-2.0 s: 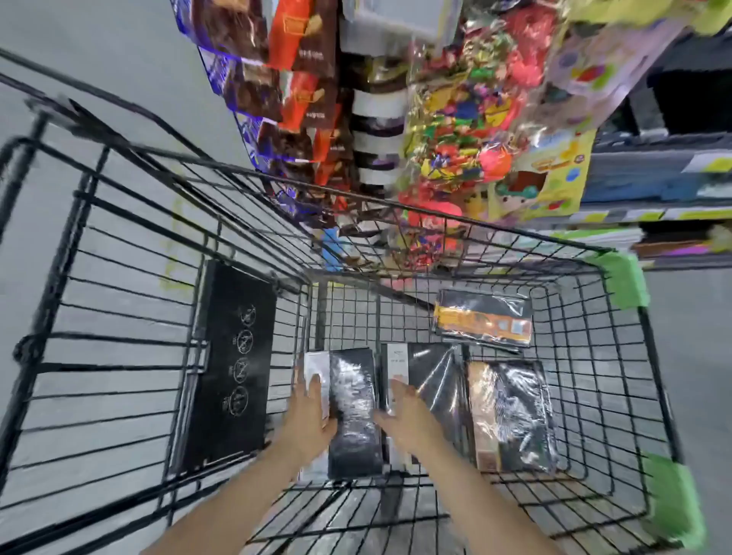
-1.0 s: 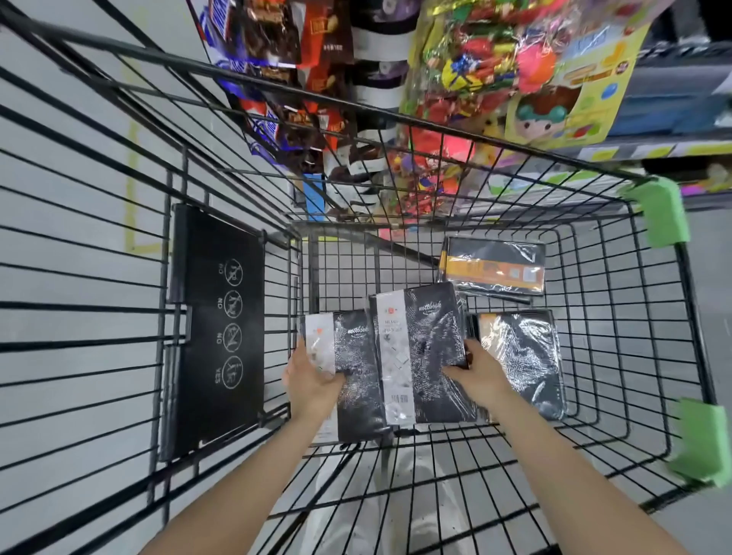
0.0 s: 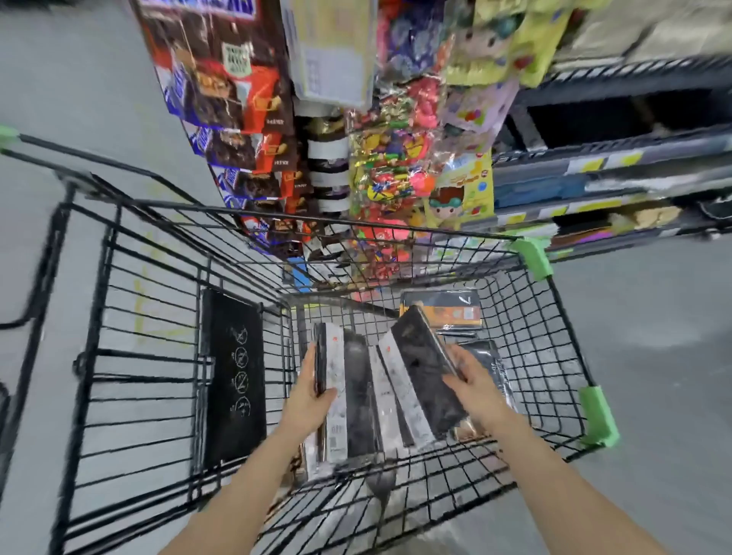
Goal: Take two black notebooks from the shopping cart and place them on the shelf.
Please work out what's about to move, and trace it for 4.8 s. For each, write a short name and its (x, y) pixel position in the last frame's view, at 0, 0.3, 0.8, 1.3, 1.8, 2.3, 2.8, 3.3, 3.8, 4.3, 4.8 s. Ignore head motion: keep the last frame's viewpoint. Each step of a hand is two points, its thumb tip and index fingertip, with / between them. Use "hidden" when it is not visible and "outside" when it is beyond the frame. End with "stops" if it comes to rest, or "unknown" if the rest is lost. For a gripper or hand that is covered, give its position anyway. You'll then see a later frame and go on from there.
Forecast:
black notebook with patterned white band: (423, 375) (507, 378) outside outside outside (706, 154) (575, 133) (584, 125) (569, 122) (603, 114) hidden
black notebook with patterned white band: (345, 392) (379, 363) (582, 373) outside (676, 251) (603, 190) (533, 198) (545, 196) (544, 197) (574, 174) (586, 151)
left hand: (334, 388)/(314, 340) (363, 346)/(340, 297) (569, 348)/(543, 306) outside/(719, 313) (661, 232)/(639, 208) (590, 174)/(561, 156) (518, 195)/(504, 173) (531, 190)/(513, 167) (530, 189)/(514, 168) (555, 170)/(541, 149) (577, 186)/(566, 162)
right hand: (445, 377)/(444, 346) (532, 372)/(533, 341) outside outside outside (721, 158)/(708, 148) (592, 127)/(582, 126) (586, 149)/(577, 138) (587, 144)/(566, 130) (601, 188)/(584, 169) (609, 178)/(598, 153)

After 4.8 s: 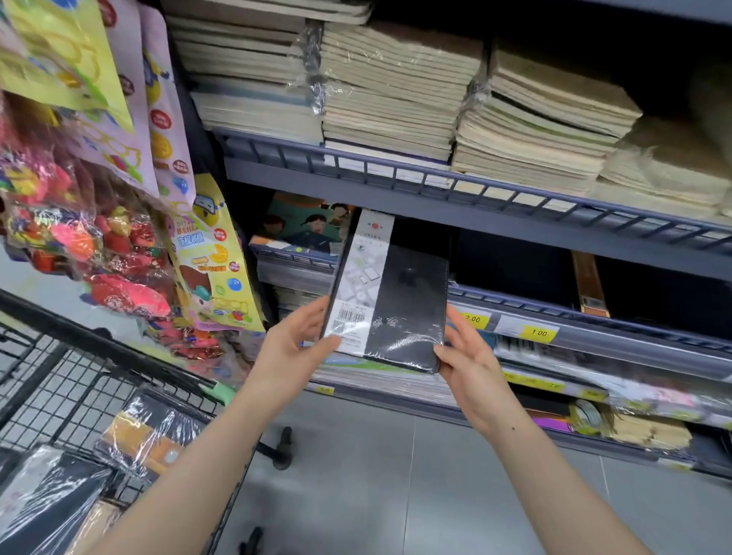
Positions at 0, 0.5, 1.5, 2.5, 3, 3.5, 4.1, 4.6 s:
black notebook with patterned white band: (391, 289) (406, 243) (418, 246) stops
left hand: (342, 338)/(337, 294) (378, 260)/(367, 256) (405, 347)/(357, 269) unknown
right hand: (434, 347)/(435, 303) (429, 280)/(442, 244) (490, 326)/(490, 255) unknown

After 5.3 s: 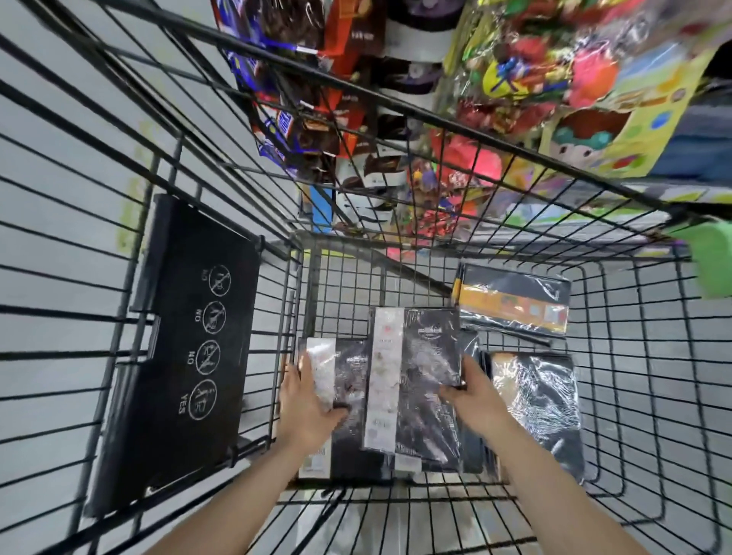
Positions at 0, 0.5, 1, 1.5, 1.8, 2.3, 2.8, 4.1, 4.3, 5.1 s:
black notebook with patterned white band: (413, 383) (412, 380) (410, 379) (495, 390) (676, 428) outside outside outside outside outside
black notebook with patterned white band: (342, 409) (341, 409) (344, 413) (363, 405) (472, 415) outside outside outside outside outside
left hand: (355, 403)/(305, 344) (339, 382)/(306, 344) (327, 413)/(310, 345) (345, 368)/(345, 305) (445, 348)/(456, 274) outside outside outside outside outside
right hand: (437, 389)/(447, 349) (438, 387)/(455, 350) (431, 398)/(453, 341) (526, 401)/(538, 339) (723, 435)/outside outside outside outside outside outside

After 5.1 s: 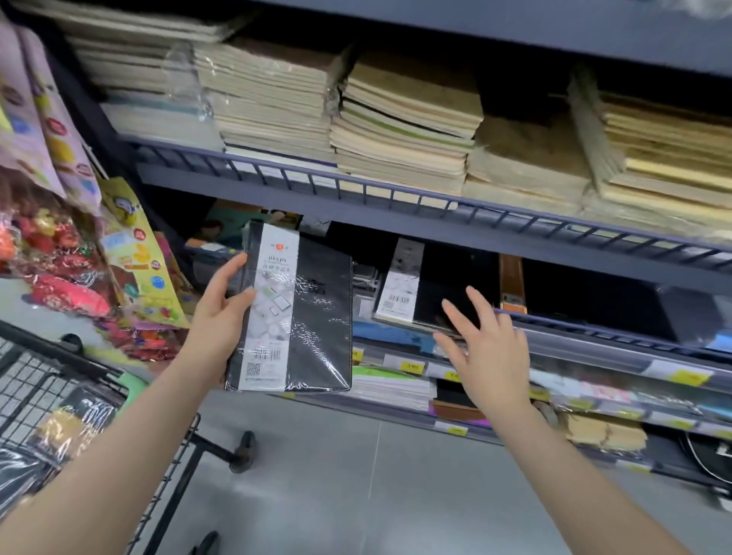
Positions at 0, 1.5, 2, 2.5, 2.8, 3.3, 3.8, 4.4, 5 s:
black notebook with patterned white band: (435, 286) (460, 267) (460, 267) hidden hidden hidden hidden hidden hidden
black notebook with patterned white band: (292, 309) (352, 312) (449, 318) (445, 274) (447, 273) (448, 267) stops
left hand: (252, 289)/(249, 252) (306, 288)/(305, 252) (382, 282)/(377, 258) (364, 315)/(373, 257) (363, 316)/(373, 256) (363, 318)/(373, 258) (366, 317)/(374, 256) (341, 357)/(343, 298) outside
right hand: (440, 329)/(446, 303) (425, 326)/(415, 306) (494, 358)/(493, 322) (480, 289)/(489, 279) (456, 307)/(473, 271) (465, 285)/(463, 275) (465, 300)/(462, 282) (458, 351)/(455, 308) outside

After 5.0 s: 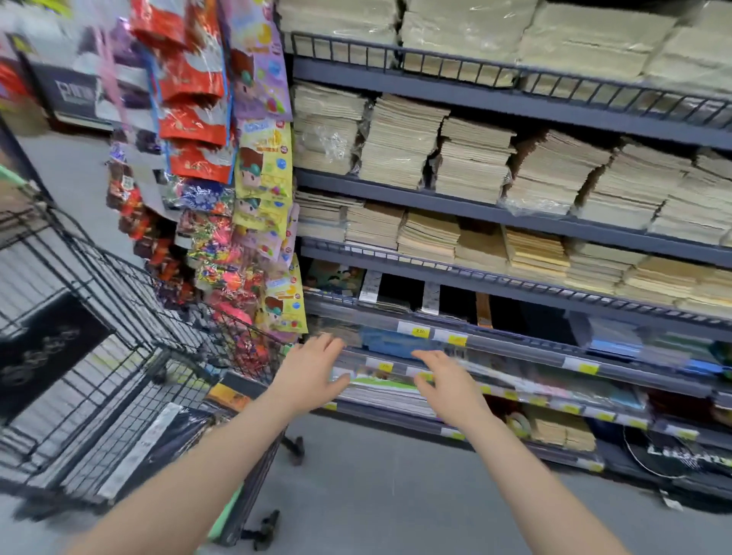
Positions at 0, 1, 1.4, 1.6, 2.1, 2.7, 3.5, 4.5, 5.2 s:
black notebook with white 25K band: (160, 450) (160, 450) (160, 450) (160, 450) (160, 450) (160, 450) (104, 424) (98, 418) (92, 375)
black notebook with white 25K band: hidden hidden hidden hidden hidden hidden (153, 444) (146, 439) (142, 396)
left hand: (350, 372)/(341, 350) outside/(106, 509) outside outside/(1, 454) (50, 394)/(63, 371) (141, 446)/(153, 412) (90, 419)/(108, 387) (90, 416)/(105, 378) (87, 368)/(110, 335)
right hand: (413, 369)/(411, 345) (201, 529)/(212, 488) (76, 529)/(98, 488) (85, 497)/(105, 464) (128, 416)/(144, 396) (154, 441)/(184, 426) (148, 442)/(182, 430) (149, 441)/(189, 424) (157, 400)/(178, 373)

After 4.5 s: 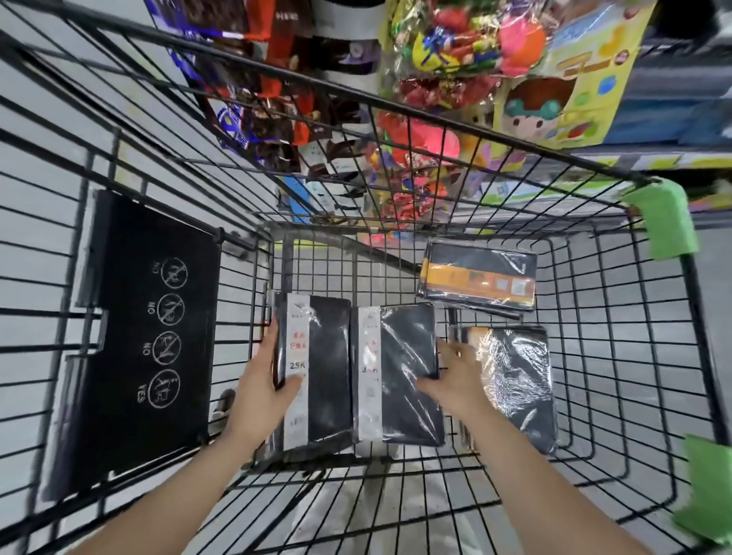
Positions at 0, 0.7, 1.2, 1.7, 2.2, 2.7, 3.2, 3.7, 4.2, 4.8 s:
black notebook with white 25K band: (313, 372) (339, 369) (648, 406) outside outside outside outside outside outside outside
black notebook with white 25K band: (397, 374) (494, 381) outside outside outside outside outside outside outside outside
left hand: (300, 374)/(277, 316) (318, 350)/(319, 273) (596, 348)/(626, 231) outside outside outside outside outside outside outside
right hand: (413, 380)/(434, 335) (531, 379)/(528, 314) outside outside outside outside outside outside outside outside

